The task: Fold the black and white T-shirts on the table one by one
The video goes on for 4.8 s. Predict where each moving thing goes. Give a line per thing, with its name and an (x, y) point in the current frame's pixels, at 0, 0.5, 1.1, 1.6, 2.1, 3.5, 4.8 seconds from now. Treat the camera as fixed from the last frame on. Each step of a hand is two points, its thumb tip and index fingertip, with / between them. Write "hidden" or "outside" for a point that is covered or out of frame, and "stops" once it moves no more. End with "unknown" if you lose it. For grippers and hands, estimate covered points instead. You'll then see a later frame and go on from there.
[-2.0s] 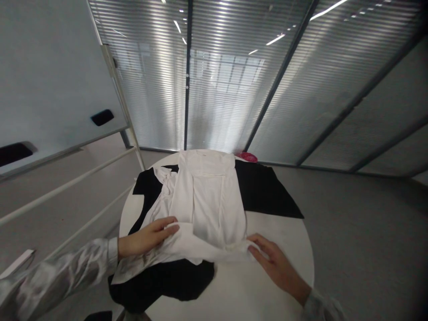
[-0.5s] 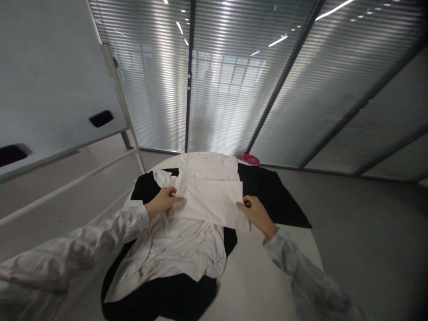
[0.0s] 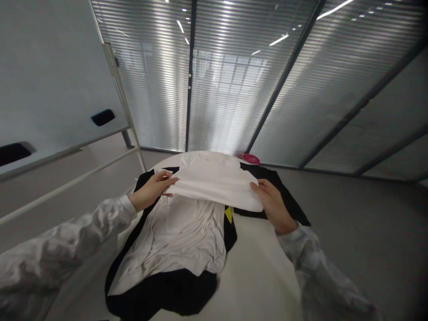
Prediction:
smooth white T-shirt: (213, 183) (210, 224) (212, 219) (212, 197) (211, 195) (212, 191) (211, 208)
left hand: (181, 180)/(172, 181) (176, 220)/(164, 225) (178, 193)/(180, 192) (192, 167)/(186, 169) unknown
right hand: (250, 184)/(253, 186) (245, 236)/(250, 239) (250, 212)/(251, 215) (236, 174)/(237, 174) (238, 175)/(240, 176) (223, 202)/(223, 186) (262, 247)/(250, 241)

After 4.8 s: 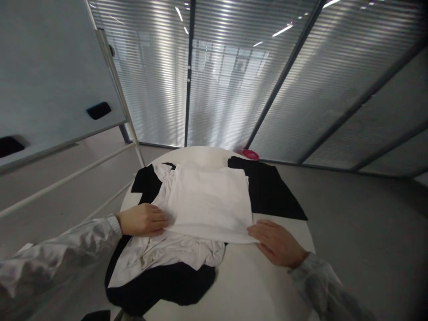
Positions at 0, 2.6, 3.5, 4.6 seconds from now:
smooth white T-shirt: (209, 203) (255, 178) (262, 187) (267, 190)
wrinkled white T-shirt: (169, 245) (169, 245) (169, 245) (183, 226)
left hand: (163, 228)/(167, 228) (237, 165)/(229, 163) (241, 194)/(234, 186) (197, 220)/(200, 195)
right hand: (260, 241)/(248, 235) (283, 172)/(288, 176) (293, 194)/(299, 195) (201, 210)/(201, 192)

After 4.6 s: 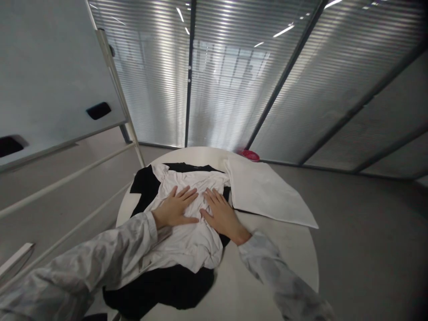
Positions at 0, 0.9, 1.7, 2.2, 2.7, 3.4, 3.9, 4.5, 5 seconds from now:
wrinkled white T-shirt: (184, 227) (184, 202) (185, 200) (187, 200) (185, 199) (181, 209) (185, 206) (186, 211) (190, 210)
black T-shirt with white lettering: (166, 286) (165, 249) stops
left hand: (197, 222)/(201, 196) (192, 190)/(195, 176) (180, 170)/(176, 165) (179, 169)/(176, 164) (178, 166)/(174, 161) (183, 192)/(182, 192) (185, 182)/(183, 176) (188, 195)/(191, 187) (195, 201)/(193, 202)
right hand: (202, 212)/(202, 194) (196, 187)/(197, 175) (206, 203)/(204, 191) (205, 200)/(204, 192) (197, 192)/(198, 188) (204, 186)/(202, 181) (203, 174)/(202, 168) (214, 196)/(212, 195) (221, 196)/(221, 197)

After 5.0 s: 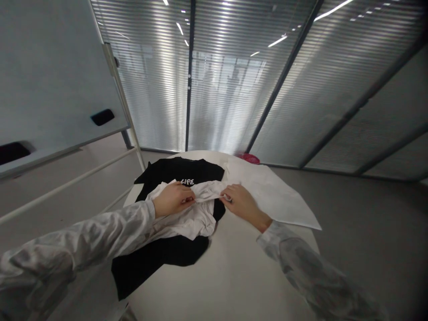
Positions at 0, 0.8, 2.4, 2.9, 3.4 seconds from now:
wrinkled white T-shirt: (190, 212) (194, 206) (206, 220) (193, 207) (195, 199)
left hand: (195, 201)/(193, 203) (200, 217)/(201, 217) (186, 224)/(201, 214) (188, 171)/(184, 174) (185, 156)/(179, 158)
right hand: (221, 197)/(221, 199) (229, 199)/(221, 185) unknown

